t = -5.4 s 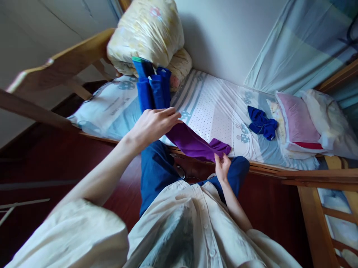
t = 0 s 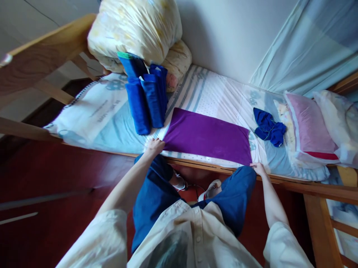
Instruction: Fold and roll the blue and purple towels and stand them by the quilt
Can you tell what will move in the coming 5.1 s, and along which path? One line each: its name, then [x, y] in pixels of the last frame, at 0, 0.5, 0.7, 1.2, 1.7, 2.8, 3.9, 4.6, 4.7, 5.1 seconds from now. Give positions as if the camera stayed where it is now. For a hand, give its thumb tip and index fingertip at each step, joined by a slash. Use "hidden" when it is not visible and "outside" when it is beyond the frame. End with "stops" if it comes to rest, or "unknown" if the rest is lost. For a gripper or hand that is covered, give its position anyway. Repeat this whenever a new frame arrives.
purple towel: [208, 137] [205, 135] [203, 133] [202, 132] [204, 133] [202, 134] [215, 135] stops
left hand: [160, 146]/[162, 148] [194, 142]/[194, 136] [192, 143]/[192, 136] [192, 143]/[191, 136] [191, 145]/[191, 137] [191, 145]/[191, 136] [210, 143]/[209, 134] [172, 137]/[172, 130] [175, 136]/[175, 130] [210, 140]/[213, 135]
right hand: [253, 167]/[248, 166] [224, 137]/[225, 130] [201, 135]/[201, 127] [194, 141]/[190, 133] [207, 143]/[209, 135] [243, 148]/[246, 143] [207, 143]/[209, 137] stops

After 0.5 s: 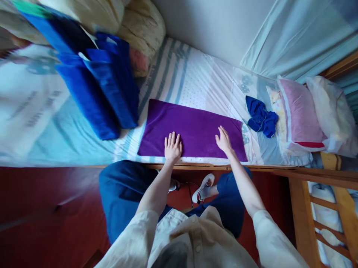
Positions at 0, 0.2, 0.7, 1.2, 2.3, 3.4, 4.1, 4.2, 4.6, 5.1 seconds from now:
purple towel: [194, 132] [191, 130] [190, 127] [192, 129] [190, 130] [205, 130] stops
left hand: [181, 142]/[180, 134] [179, 142]/[178, 134] [178, 143]/[177, 134] [178, 144]/[177, 135] [178, 144]/[177, 134] [200, 141]/[198, 130] [152, 137]/[152, 128] [156, 136]/[156, 127] [200, 137]/[203, 131] [163, 111]/[159, 104]
right hand: [216, 134]/[216, 125] [188, 133]/[188, 123] [181, 139]/[176, 131] [197, 140]/[198, 131] [236, 142]/[239, 136] [197, 140]/[199, 133] stops

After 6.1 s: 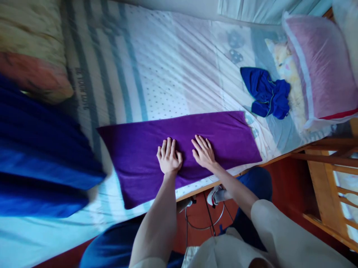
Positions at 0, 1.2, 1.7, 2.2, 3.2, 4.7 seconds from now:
purple towel: [186, 149] [183, 150] [182, 149] [184, 150] [197, 148] [251, 205]
left hand: [179, 152]/[175, 139] [178, 151]/[174, 139] [178, 152]/[174, 138] [178, 151]/[174, 138] [195, 121]/[199, 115] [140, 140]/[144, 122]
right hand: [194, 151]/[191, 140] [243, 106]/[241, 108] [236, 118]/[238, 108] [210, 167]/[208, 160] [206, 173]/[204, 175] [345, 213]/[309, 182]

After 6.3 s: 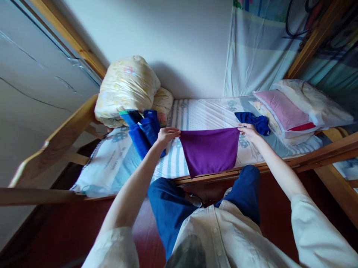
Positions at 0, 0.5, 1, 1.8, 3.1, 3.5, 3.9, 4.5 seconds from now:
purple towel: [210, 150] [207, 134] [209, 149] stops
left hand: [184, 131]/[178, 130] [183, 146]/[182, 143] [189, 167]/[188, 165] [188, 161]/[189, 160] [196, 162]/[193, 156] [195, 165]/[192, 159] [200, 151]/[198, 145] [202, 150]/[199, 145]
right hand: [235, 128]/[237, 126] [232, 142]/[233, 142] [229, 161]/[230, 161] [229, 162]/[231, 163] [229, 158]/[231, 163] [231, 155]/[231, 157] [214, 145]/[216, 140] [213, 147]/[214, 141]

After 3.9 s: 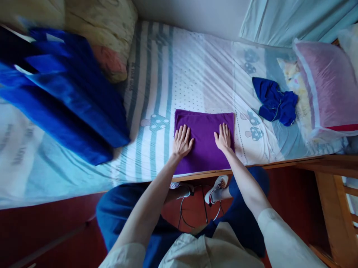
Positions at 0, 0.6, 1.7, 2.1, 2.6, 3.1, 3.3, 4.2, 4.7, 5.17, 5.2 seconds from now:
left hand: [194, 139]/[190, 128] [196, 140]/[192, 129] [177, 171]/[175, 165] [180, 169]/[178, 163] [177, 171]/[176, 169] [177, 173]/[175, 168] [175, 168]/[174, 166] [174, 159]/[171, 159] [175, 161]/[174, 162] stops
right hand: [215, 133]/[219, 124] [214, 135]/[217, 124] [235, 162]/[235, 160] [234, 161]/[234, 159] [236, 167]/[233, 165] [232, 165]/[233, 161] [232, 167]/[232, 160] [232, 158]/[233, 156] [234, 159]/[234, 160] stops

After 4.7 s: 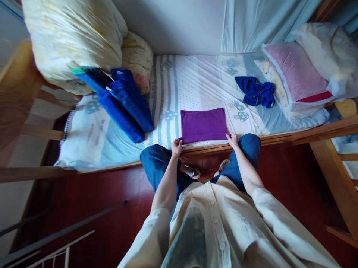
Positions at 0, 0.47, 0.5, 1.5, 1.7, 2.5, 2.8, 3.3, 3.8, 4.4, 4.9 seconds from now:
left hand: [183, 138]/[182, 140] [183, 142]/[183, 143] [183, 142]/[183, 144] [183, 141]/[182, 144] [183, 141]/[182, 144] [193, 146]/[191, 138] [187, 145]/[191, 138] [185, 146]/[191, 141] [183, 145]/[186, 140] [181, 140]/[181, 142] [181, 142]/[182, 144]
right hand: [226, 135]/[226, 136] [226, 136]/[227, 139] [226, 136]/[227, 139] [225, 136]/[225, 136] [225, 136]/[226, 136] [222, 141]/[221, 135] [225, 139]/[221, 135] stops

